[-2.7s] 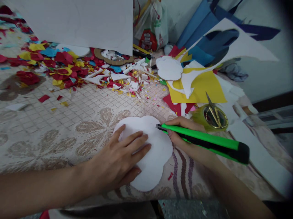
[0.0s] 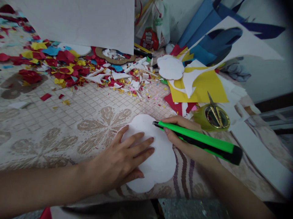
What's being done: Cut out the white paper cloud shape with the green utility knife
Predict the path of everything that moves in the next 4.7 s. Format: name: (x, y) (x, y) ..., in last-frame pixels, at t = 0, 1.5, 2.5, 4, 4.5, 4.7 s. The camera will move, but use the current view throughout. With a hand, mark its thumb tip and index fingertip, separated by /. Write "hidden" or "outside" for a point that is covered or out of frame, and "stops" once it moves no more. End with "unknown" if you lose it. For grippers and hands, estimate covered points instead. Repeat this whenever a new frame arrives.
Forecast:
green utility knife: (199, 139) (213, 140) (223, 136) (203, 127) (204, 128) (203, 129)
left hand: (146, 173)/(154, 152) (145, 168)/(153, 151) (146, 167)/(154, 151) (145, 166)/(153, 150) (145, 163)/(152, 147) (146, 163)/(153, 147)
right hand: (165, 129)/(162, 124) (169, 129)/(166, 124) (176, 124)/(173, 121) (175, 131)/(168, 126) stops

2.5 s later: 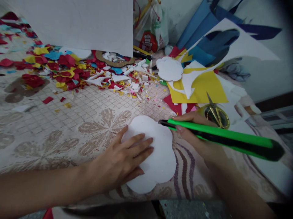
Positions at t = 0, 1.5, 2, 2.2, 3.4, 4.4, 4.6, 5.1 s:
green utility knife: (221, 137) (202, 128) (203, 128) (202, 130) (202, 131) (199, 133) (210, 135) (199, 134)
large white paper cloud shape: (146, 153) (146, 153) (147, 152) (147, 152) (147, 148) (148, 149) (147, 147) (145, 145)
left hand: (146, 168)/(154, 152) (145, 167)/(153, 151) (145, 164)/(152, 148) (146, 164)/(153, 148) (144, 160)/(151, 144) (141, 162)/(156, 151) (142, 163)/(155, 148) (146, 165)/(151, 145)
right hand: (175, 126)/(172, 122) (174, 132)/(167, 127) (173, 129)/(167, 124) (173, 130)/(167, 126) (171, 125)/(167, 122) (168, 127)/(164, 123) (173, 126)/(170, 119) (167, 126)/(164, 123)

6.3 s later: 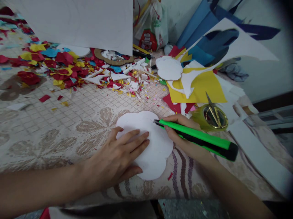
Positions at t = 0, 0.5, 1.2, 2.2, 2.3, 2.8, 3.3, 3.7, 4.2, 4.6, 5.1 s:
green utility knife: (197, 137) (189, 138) (198, 138) (207, 137) (204, 135) (207, 135) (203, 131) (202, 133) (199, 131) (204, 132) (201, 132)
left hand: (144, 165)/(149, 144) (144, 167)/(150, 144) (143, 171)/(152, 148) (143, 172)/(152, 148) (143, 172)/(152, 148) (143, 170)/(152, 148) (143, 171)/(151, 147) (143, 171)/(152, 147) (143, 171)/(152, 147) (139, 171)/(151, 143) (142, 168)/(148, 142)
right hand: (166, 127)/(163, 123) (163, 127)/(159, 125) (166, 128)/(163, 123) (168, 128)/(166, 123) (169, 129)/(165, 125) (171, 128)/(167, 125) (172, 129)/(167, 126) (171, 131)/(166, 126) (169, 129)/(164, 126) (172, 130)/(167, 127) (170, 129)/(164, 125)

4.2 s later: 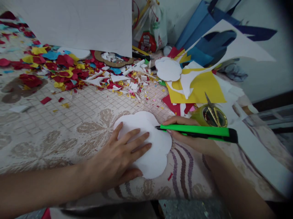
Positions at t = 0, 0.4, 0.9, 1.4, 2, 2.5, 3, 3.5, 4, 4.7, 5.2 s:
green utility knife: (198, 131) (203, 132) (200, 132) (196, 131) (203, 135) (198, 138) (205, 140) (198, 143) (219, 146) (204, 143) (203, 146)
large white paper cloud shape: (142, 144) (141, 144) (139, 143) (139, 143) (138, 142) (138, 143) (136, 143) (136, 143) (137, 145) (139, 147) (139, 147)
left hand: (143, 172)/(152, 147) (139, 171)/(151, 144) (142, 168)/(148, 142) (140, 168)/(151, 147) (139, 163)/(153, 151) (138, 163)/(153, 148) (143, 166)/(150, 145) (143, 167)/(150, 145) (136, 160)/(151, 147) (141, 165)/(151, 145) (141, 164)/(150, 145)

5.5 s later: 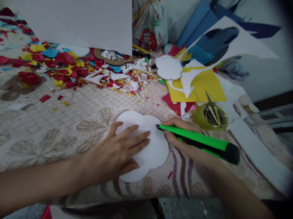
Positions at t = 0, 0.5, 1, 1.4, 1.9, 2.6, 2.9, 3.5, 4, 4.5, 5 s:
green utility knife: (199, 141) (199, 146) (210, 147) (205, 128) (205, 132) (197, 138) (202, 138) (203, 135) (198, 136) (215, 127) (177, 118)
left hand: (140, 162)/(150, 143) (142, 165)/(150, 142) (143, 163)/(149, 140) (130, 151)/(147, 140) (138, 162)/(148, 138) (142, 156)/(146, 138) (142, 158)/(145, 138) (141, 156)/(146, 138) (141, 155)/(146, 137) (141, 157)/(147, 138) (136, 142)/(138, 138)
right hand: (166, 132)/(162, 130) (168, 132)/(163, 129) (171, 131)/(165, 127) (173, 121)/(170, 119) (170, 123)/(167, 120) (165, 127)/(162, 123) (167, 129)/(163, 124) (170, 130)/(164, 127) (167, 133)/(160, 128) (180, 118)/(177, 108) (176, 110)/(165, 106)

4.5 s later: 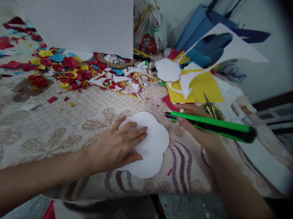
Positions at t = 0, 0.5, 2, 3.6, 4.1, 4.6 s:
green utility knife: (211, 125) (176, 117) hidden (173, 121) stops
large white paper cloud shape: (141, 144) (140, 147) (141, 113) (135, 140) (131, 146) (132, 146)
left hand: (142, 154)/(148, 137) (138, 139)/(140, 136) (117, 87)/(124, 97) (129, 110)/(127, 112) (129, 117)/(130, 116) (128, 116)/(133, 116)
right hand: (179, 117)/(176, 108) (176, 111)/(164, 106) (168, 107)/(165, 104) (179, 106)/(179, 104) unknown

